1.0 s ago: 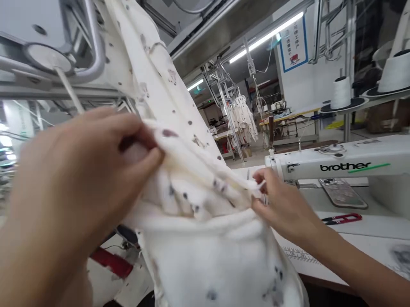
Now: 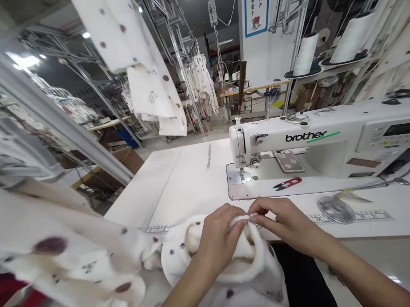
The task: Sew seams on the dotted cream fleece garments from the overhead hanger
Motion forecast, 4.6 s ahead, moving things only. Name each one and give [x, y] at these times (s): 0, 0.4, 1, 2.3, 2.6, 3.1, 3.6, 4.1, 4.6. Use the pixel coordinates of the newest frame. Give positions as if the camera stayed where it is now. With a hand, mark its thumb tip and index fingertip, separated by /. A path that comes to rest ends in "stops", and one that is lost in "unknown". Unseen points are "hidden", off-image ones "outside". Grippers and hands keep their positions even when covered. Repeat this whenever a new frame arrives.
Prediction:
dotted cream fleece garment: [231, 269] [234, 271] [253, 233] [246, 223] [247, 219] [248, 222] [249, 223] [248, 222] [247, 218]
left hand: [242, 219]/[249, 221] [239, 225]/[248, 228] [241, 172]/[234, 157] [237, 174]/[240, 176] [237, 173]/[239, 175] [236, 173]/[238, 174] [236, 172]/[237, 173] [236, 170]/[235, 169] [235, 171]/[236, 170]
right hand: [250, 217]/[250, 221] [239, 219]/[252, 227] [250, 174]/[245, 176] [252, 176]/[250, 176] [252, 176]/[251, 177] [252, 174]/[251, 176] [250, 173]/[251, 178] [250, 173]/[250, 176] [252, 167]/[252, 172]

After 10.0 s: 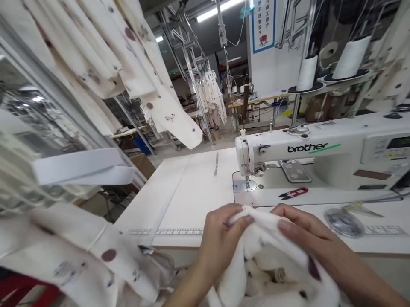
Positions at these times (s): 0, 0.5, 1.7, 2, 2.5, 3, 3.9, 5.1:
dotted cream fleece garment: [269, 269] [262, 275] [260, 247] [254, 234] [253, 231] [256, 227] [255, 232] [255, 226]
left hand: [252, 214]/[251, 222] [249, 228]/[251, 227] [244, 208]/[253, 200] [249, 192]/[246, 196] [246, 182]/[246, 186] [245, 181]/[247, 184] [243, 180]/[245, 182] [242, 177]/[243, 180]
right hand: [278, 226]/[277, 238] [256, 223]/[250, 224] [256, 204]/[248, 210] [250, 190]/[254, 197] [254, 183]/[256, 188] [259, 183]/[258, 183] [257, 181]/[257, 182] [260, 173]/[258, 179]

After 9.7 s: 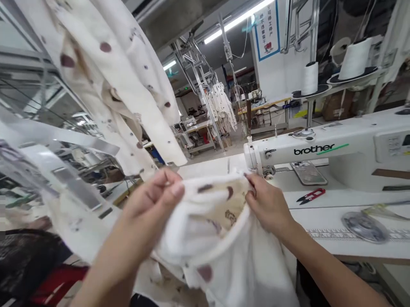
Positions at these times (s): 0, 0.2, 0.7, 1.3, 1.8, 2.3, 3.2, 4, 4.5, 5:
dotted cream fleece garment: [224, 243] [239, 248] [267, 255] [271, 265] [262, 255] [258, 235] [265, 221] [266, 225] [266, 232] [267, 230]
left hand: [179, 184]/[175, 192] [198, 203]/[197, 201] [262, 220]/[267, 221] [262, 231]/[274, 236] [249, 217]/[254, 216] [255, 193]/[254, 196] [254, 183]/[257, 185] [254, 183]/[255, 184] [254, 182]/[255, 181] [254, 180]/[255, 180]
right hand: [251, 195]/[244, 186] [257, 223]/[255, 225] [278, 221]/[272, 223] [266, 226]/[272, 232] [260, 219]/[262, 225] [260, 194]/[266, 202] [266, 183]/[268, 187] stops

